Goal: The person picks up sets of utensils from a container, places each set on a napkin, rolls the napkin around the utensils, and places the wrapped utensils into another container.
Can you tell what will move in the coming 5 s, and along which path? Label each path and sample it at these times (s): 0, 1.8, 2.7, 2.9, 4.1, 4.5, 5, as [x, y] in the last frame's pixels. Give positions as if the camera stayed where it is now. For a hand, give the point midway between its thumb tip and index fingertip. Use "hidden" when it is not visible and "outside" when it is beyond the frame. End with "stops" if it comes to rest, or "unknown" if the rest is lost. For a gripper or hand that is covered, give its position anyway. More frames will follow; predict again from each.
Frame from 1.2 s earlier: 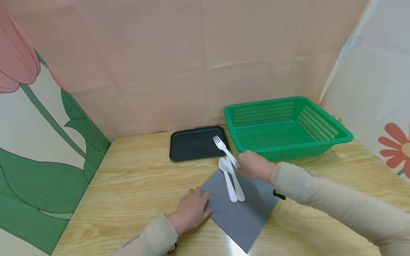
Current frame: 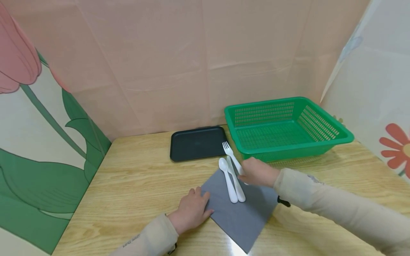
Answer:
white plastic fork: [233, 158] [238, 169] [238, 172] [238, 172] [240, 174] stops
right hand: [250, 178] [253, 189] [253, 191] [253, 192] [253, 193] [254, 193] [257, 189]

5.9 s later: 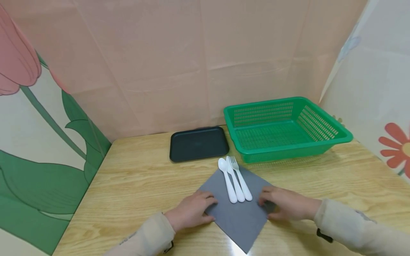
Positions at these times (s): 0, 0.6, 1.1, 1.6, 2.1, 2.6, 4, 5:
gray cloth napkin: [240, 206] [239, 206] [238, 205] [238, 205] [237, 203] [237, 204] [235, 187] [235, 186]
left hand: [224, 211] [224, 211] [227, 213] [226, 213] [225, 206] [223, 202] [217, 198] [217, 195]
right hand: [272, 213] [269, 208] [269, 207] [268, 202] [267, 200] [267, 209] [269, 192] [267, 192]

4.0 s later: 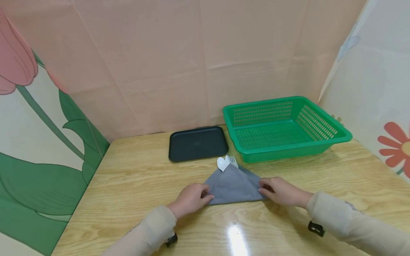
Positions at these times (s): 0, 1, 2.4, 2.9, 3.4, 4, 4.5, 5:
left hand: [216, 198] [217, 195] [217, 195] [222, 190] [228, 190] [231, 194] stops
right hand: [268, 192] [267, 192] [267, 192] [263, 188] [258, 189] stops

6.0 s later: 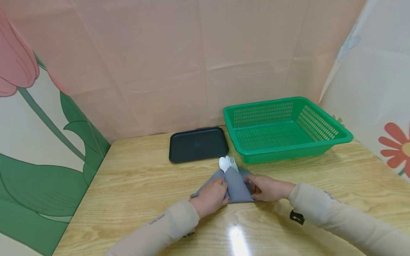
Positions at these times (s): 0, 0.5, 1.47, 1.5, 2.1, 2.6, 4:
left hand: [234, 195] [236, 193] [245, 193] stops
right hand: [255, 191] [256, 191] [256, 191] [256, 191] [278, 185] [281, 188] [266, 180]

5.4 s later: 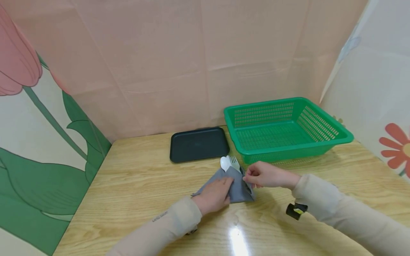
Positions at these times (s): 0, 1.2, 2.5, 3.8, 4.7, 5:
gray cloth napkin: [238, 186] [233, 188] [229, 185] [229, 178] [233, 186] [234, 186]
left hand: [239, 189] [236, 192] [237, 189] [235, 197] stops
right hand: [254, 182] [243, 186] [238, 189] [238, 196] [248, 188] [250, 187]

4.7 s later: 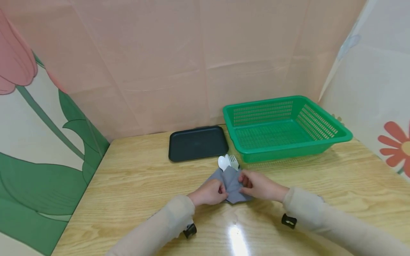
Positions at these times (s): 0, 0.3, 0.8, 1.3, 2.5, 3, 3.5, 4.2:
gray cloth napkin: [233, 186] [233, 186] [234, 186] [236, 186] [234, 186] [232, 182] [224, 187] [221, 188]
left hand: [232, 197] [232, 198] [233, 195] [239, 196] [236, 197] [236, 195] [222, 186] [203, 195]
right hand: [248, 187] [249, 186] [247, 187] [247, 187] [247, 189] [240, 191] stops

